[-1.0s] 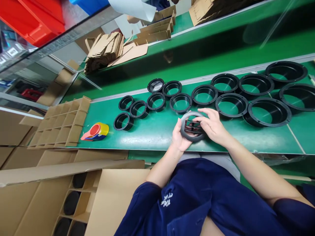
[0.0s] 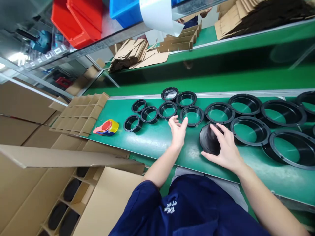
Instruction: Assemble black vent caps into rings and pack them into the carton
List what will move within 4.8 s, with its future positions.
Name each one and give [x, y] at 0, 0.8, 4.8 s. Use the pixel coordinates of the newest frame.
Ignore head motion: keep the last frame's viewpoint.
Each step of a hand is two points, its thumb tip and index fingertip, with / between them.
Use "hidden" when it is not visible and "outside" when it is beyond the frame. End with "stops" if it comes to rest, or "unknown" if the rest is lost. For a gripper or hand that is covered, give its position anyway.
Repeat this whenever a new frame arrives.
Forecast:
black round vent cap: [210, 140] [191, 139] hidden
black flanged plastic ring: [192, 116] [182, 146] hidden
left hand: [186, 119]/[180, 118] [174, 142]/[176, 140] [203, 130]/[203, 129]
right hand: [202, 151]/[210, 126] [184, 153]/[184, 131] outside

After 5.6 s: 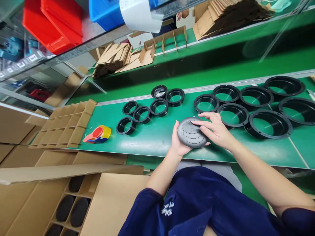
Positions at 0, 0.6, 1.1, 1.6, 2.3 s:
black round vent cap: [192, 132] [199, 129] [204, 125] [212, 121] [185, 134]
black flanged plastic ring: [206, 104] [206, 104] [206, 104] [195, 118] [182, 138]
left hand: [179, 119]/[197, 118] [185, 115]/[203, 118] [191, 109]/[205, 116] [191, 118]/[187, 113] [174, 133]/[175, 133]
right hand: [202, 126]/[194, 123] [218, 118]/[203, 117] [200, 140]/[201, 113] [204, 134]/[208, 110] [184, 144]/[181, 125]

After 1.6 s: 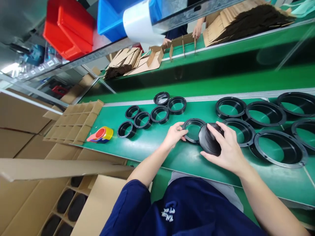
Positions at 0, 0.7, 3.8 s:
black round vent cap: [211, 139] [163, 156] hidden
black flanged plastic ring: [194, 130] [179, 151] hidden
left hand: [190, 131]/[187, 125] [171, 145]/[173, 144] unknown
right hand: [201, 151]/[206, 126] [179, 158]/[179, 137] [152, 161]/[150, 155]

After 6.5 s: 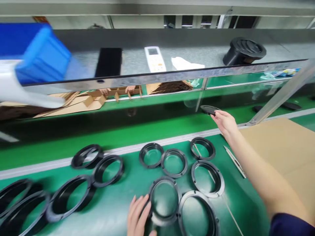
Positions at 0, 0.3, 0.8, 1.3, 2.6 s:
black round vent cap: [211, 110] [168, 166] outside outside outside
right hand: [214, 112]/[218, 113] [179, 195]/[181, 183] unknown

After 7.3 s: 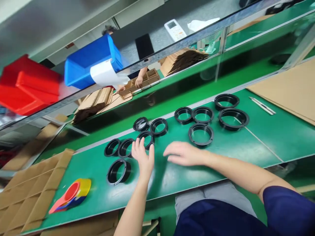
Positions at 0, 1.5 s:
left hand: [151, 146]/[143, 139] [195, 155]/[193, 155]
right hand: [170, 158]/[166, 156] [146, 125]/[145, 125]

